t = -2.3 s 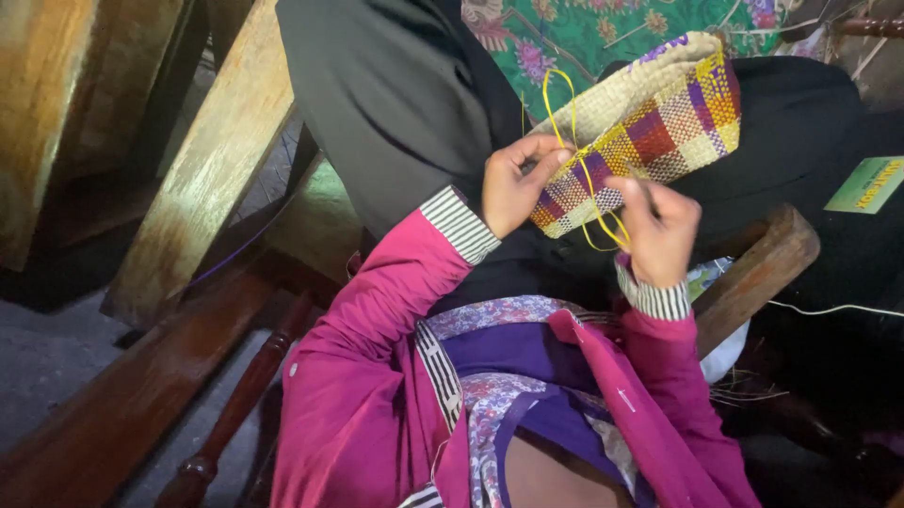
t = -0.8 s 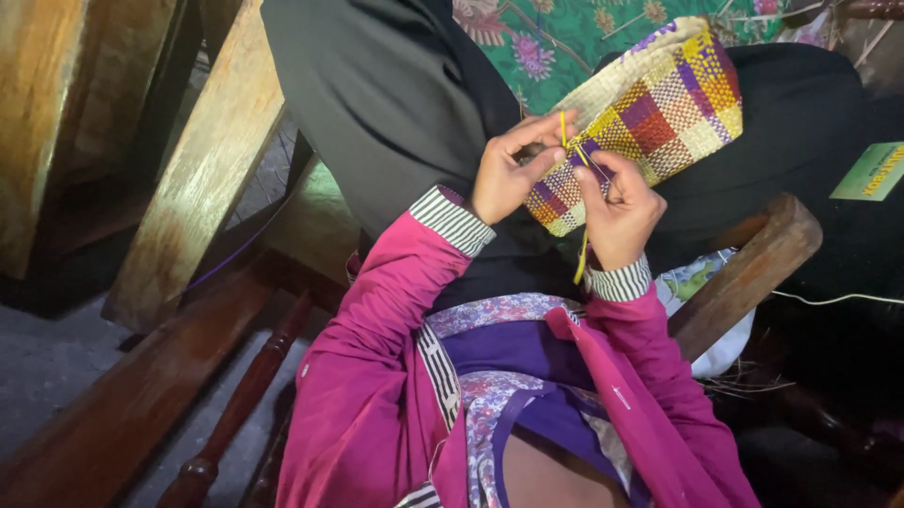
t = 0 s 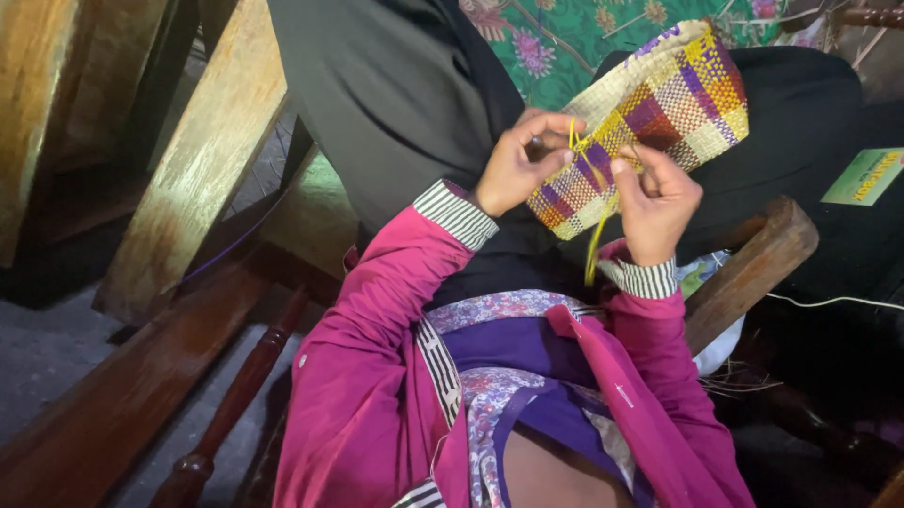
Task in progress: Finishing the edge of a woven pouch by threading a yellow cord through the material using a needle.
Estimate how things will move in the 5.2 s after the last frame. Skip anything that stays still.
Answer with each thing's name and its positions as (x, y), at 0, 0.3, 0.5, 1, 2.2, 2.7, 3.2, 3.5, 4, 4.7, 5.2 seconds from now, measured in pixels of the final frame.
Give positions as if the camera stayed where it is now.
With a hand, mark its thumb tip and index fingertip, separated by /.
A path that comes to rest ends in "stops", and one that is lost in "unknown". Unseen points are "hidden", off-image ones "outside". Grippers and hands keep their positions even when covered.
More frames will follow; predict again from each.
checkered woven pouch: (643, 124) (647, 124) (648, 124) (645, 123) (645, 122) (662, 122) (636, 131) (615, 109) (621, 114) (624, 115) (635, 118)
yellow cord: (605, 212) (583, 234) (585, 250) (586, 228) (602, 241) (593, 257) (676, 277) (678, 254) (683, 255) (667, 257) (677, 274)
metal needle: (630, 164) (603, 176) (602, 175) hidden (630, 177) (679, 174) (615, 174) (584, 174) (577, 174) (574, 178) hidden
left hand: (573, 157)/(578, 125) (569, 165)/(573, 145) (573, 164)/(572, 144) (573, 162)/(572, 131) (600, 183)/(605, 171) (606, 172)/(611, 169) (575, 154)/(584, 142) (571, 150)/(577, 132) (574, 155)/(582, 137) (578, 167)/(589, 148) (595, 185)/(609, 167)
right hand: (617, 164)/(623, 148) (583, 165)/(588, 158) (596, 164)/(593, 160) (597, 196)/(587, 207) (624, 200)/(610, 204) (661, 205)/(642, 201) (687, 184)/(685, 204) (582, 198)/(580, 184) (573, 195)/(574, 187) (571, 191)/(578, 184) (590, 194)/(606, 187)

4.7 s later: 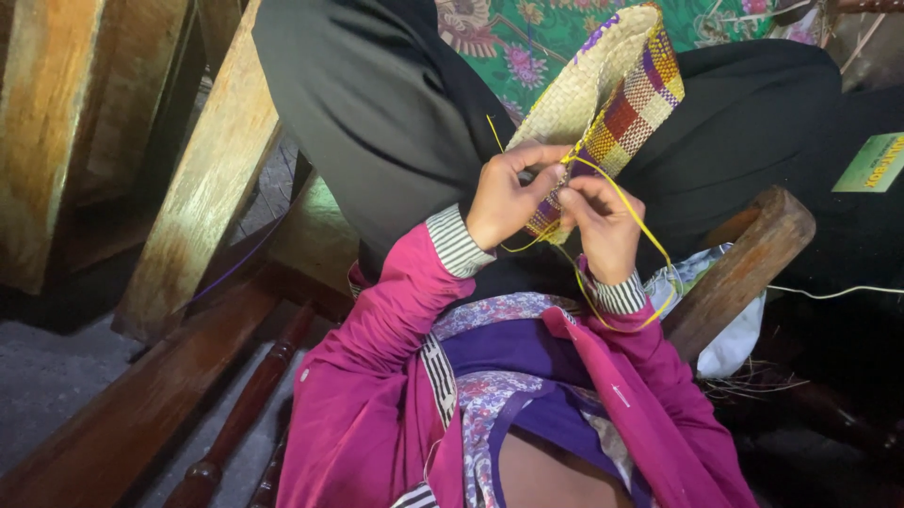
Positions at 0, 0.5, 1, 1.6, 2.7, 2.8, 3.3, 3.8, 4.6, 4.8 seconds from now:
checkered woven pouch: (600, 116) (609, 117) (638, 105) (623, 123) (600, 124) (609, 128) (591, 147) (561, 172) (568, 199) (578, 185)
yellow cord: (661, 251) (671, 267) (614, 229) (589, 214) (589, 191) (643, 131) (553, 249) (576, 236) stops
metal needle: (562, 181) hidden hidden hidden (742, 66) (869, 57) (732, 120) (643, 161) (680, 170) (689, 172)
left hand: (561, 169)/(570, 150) (577, 185)/(589, 167) (579, 170)/(594, 150) (578, 146)/(591, 129) (576, 147)/(580, 132) (565, 164)/(573, 139) (592, 116)/(585, 95) (581, 180)/(584, 190) (588, 192)/(577, 195) (608, 180)/(603, 176)
right hand: (560, 193)/(566, 186) (578, 195)/(593, 187) (616, 166)/(617, 156) (704, 116)/(704, 119) (711, 73)/(711, 72) (829, 51)/(849, 51) (613, 136)/(611, 117) (609, 190)/(609, 183) (618, 206)/(610, 216) (641, 200)/(637, 201)

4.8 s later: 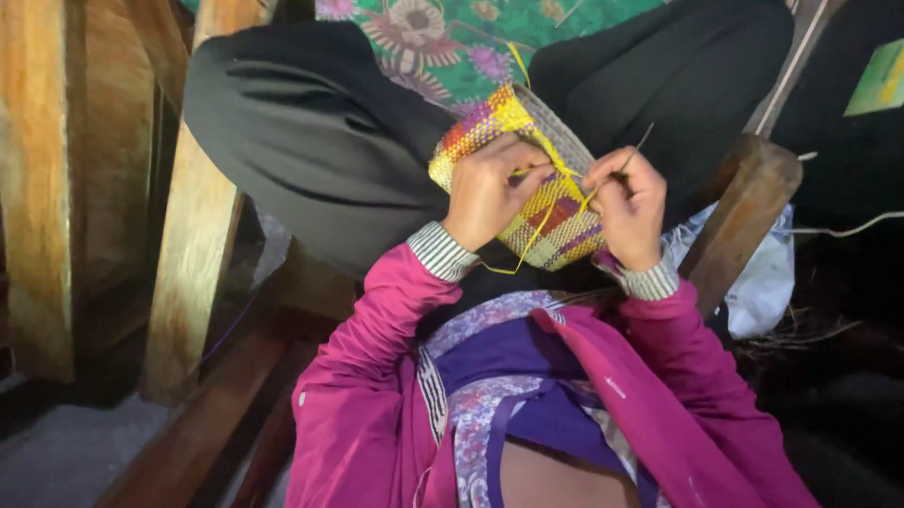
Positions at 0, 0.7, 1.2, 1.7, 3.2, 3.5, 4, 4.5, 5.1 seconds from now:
checkered woven pouch: (530, 183) (528, 183) (528, 188) (524, 185) (540, 179) (538, 177) (541, 190) (538, 188) (545, 193)
yellow cord: (540, 226) (537, 238) (525, 247) (530, 241) (567, 164) (542, 165) (562, 164) (550, 163) (602, 181)
metal needle: (638, 144) (622, 135) hidden hidden hidden hidden hidden hidden hidden
left hand: (553, 172)/(546, 170) (547, 171)/(568, 152) (512, 191)/(551, 147) (536, 213)/(509, 165) (495, 182)/(495, 175) (504, 181)/(506, 173) (541, 176)/(544, 170) (527, 178)/(542, 177) (531, 189)/(525, 180)
right hand: (600, 182)/(595, 184) (580, 190)/(583, 181) (578, 196)/(583, 167) (548, 192)/(549, 194) (654, 181)/(635, 158) (576, 166)/(574, 146) (586, 174)/(573, 163) (584, 169)/(572, 161) (659, 188)/(656, 186)

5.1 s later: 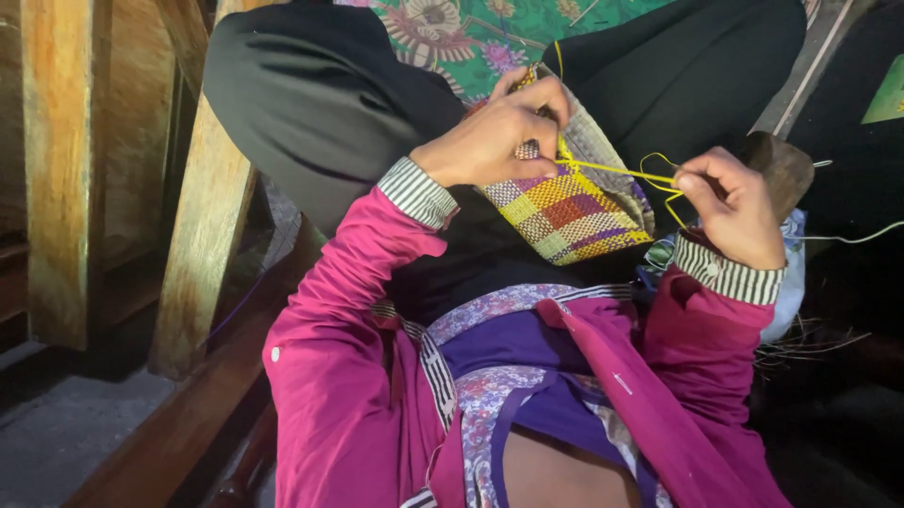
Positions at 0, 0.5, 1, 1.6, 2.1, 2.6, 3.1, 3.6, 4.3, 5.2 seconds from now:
checkered woven pouch: (562, 181) (559, 181) (557, 181) (558, 182) (556, 182) (553, 183) (553, 173) (551, 177) (582, 70) (581, 81)
yellow cord: (621, 171) (579, 160) (584, 168) (583, 177) (580, 176) (725, 222) (719, 217) (719, 227) (640, 147) (654, 162)
metal needle: hidden hidden (616, 170) (620, 177) (609, 177) (586, 186) (565, 194) (566, 193) (578, 159) (577, 180)
left hand: (548, 176)/(541, 166) (539, 174)/(576, 146) (543, 179)/(567, 157) (552, 182)/(559, 170) (545, 174)/(561, 163) (544, 178)/(553, 171) (527, 196)/(537, 187) (530, 202)/(553, 184) (546, 136)/(535, 145) (559, 153)/(550, 157)
right hand: (681, 181)/(678, 179) (597, 169)/(608, 142) (621, 181)/(604, 172) (629, 183)/(615, 176) (603, 189)/(601, 169) (581, 179)/(579, 169) (578, 196)/(576, 189) (573, 202)/(574, 185) (580, 195)/(582, 188) (572, 211)/(574, 207)

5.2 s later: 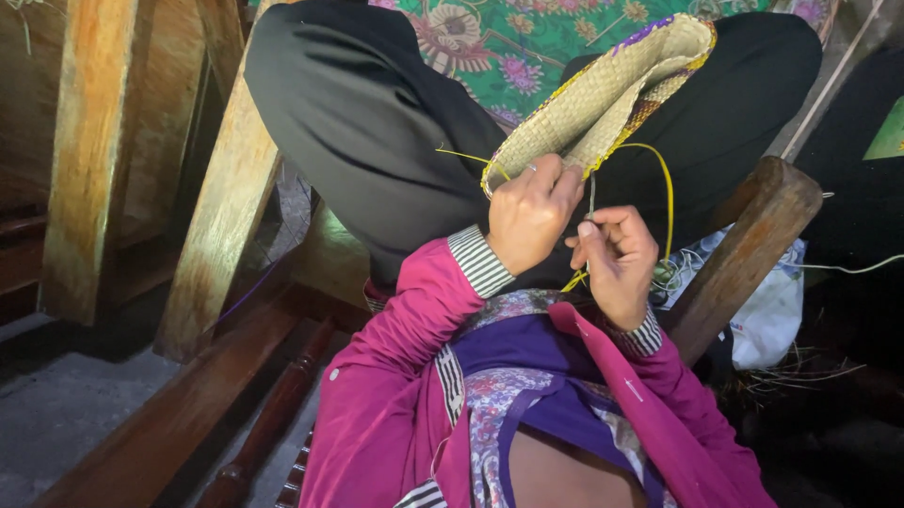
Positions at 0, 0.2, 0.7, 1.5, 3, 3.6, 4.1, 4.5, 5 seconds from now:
checkered woven pouch: (605, 102) (602, 101) (620, 120) (602, 110) (555, 179) (552, 167) (550, 153) (557, 169) (561, 172)
yellow cord: (667, 183) (663, 183) (681, 195) (666, 182) (585, 47) (522, 22) (537, 112) (554, 83) (542, 42)
metal needle: (592, 196) (590, 197) (614, 170) (592, 195) hidden (611, 27) (598, 23) hidden hidden
left hand: (579, 167)/(570, 171) (578, 166)/(571, 170) (592, 188)/(583, 191) (582, 178)/(576, 176) (524, 166)/(513, 154) (524, 118)/(516, 126) (474, 207)/(473, 207) (554, 156)/(525, 163) (489, 235)/(479, 233)
right hand: (586, 226)/(587, 221) (584, 227)/(585, 224) (600, 206)/(602, 203) (583, 222)/(582, 224) (573, 127)/(560, 131) (535, 111)/(552, 103) (562, 109)/(565, 77) (567, 128)/(554, 113) (598, 105)/(631, 61)

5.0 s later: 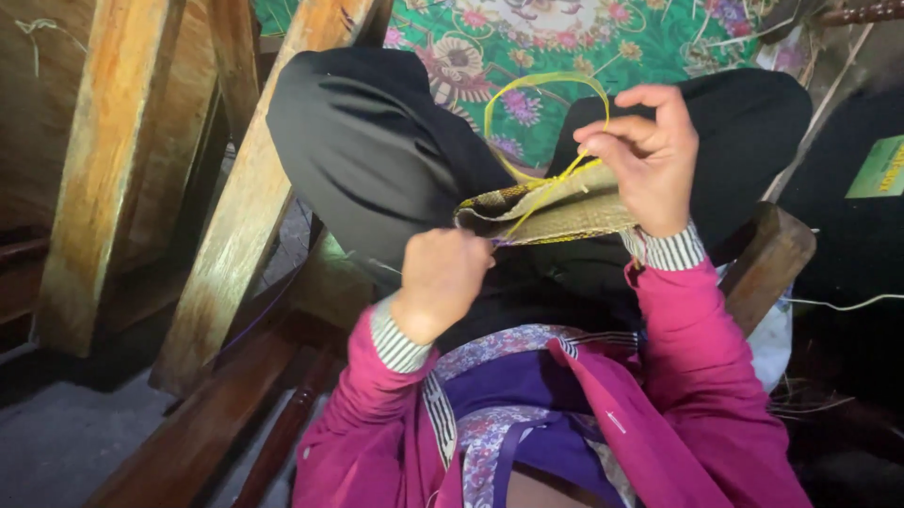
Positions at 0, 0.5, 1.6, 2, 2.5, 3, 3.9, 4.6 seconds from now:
yellow cord: (544, 82) (568, 40) (553, 136) (494, 148) (645, 174) (585, 152) (559, 142) (554, 147)
left hand: (485, 262)/(475, 259) (547, 157)/(550, 152) (517, 105)/(518, 92) (500, 103)/(488, 91) (531, 189)/(518, 190) (542, 227)/(514, 218) (526, 180)/(527, 175) (531, 183)/(530, 185)
right hand: (594, 143)/(627, 105) (636, 150)/(647, 98) (556, 144)/(557, 138) (583, 125)/(584, 117) (594, 121)/(597, 121) (580, 123)/(585, 120) (565, 127)/(567, 124) (562, 142)/(554, 136)

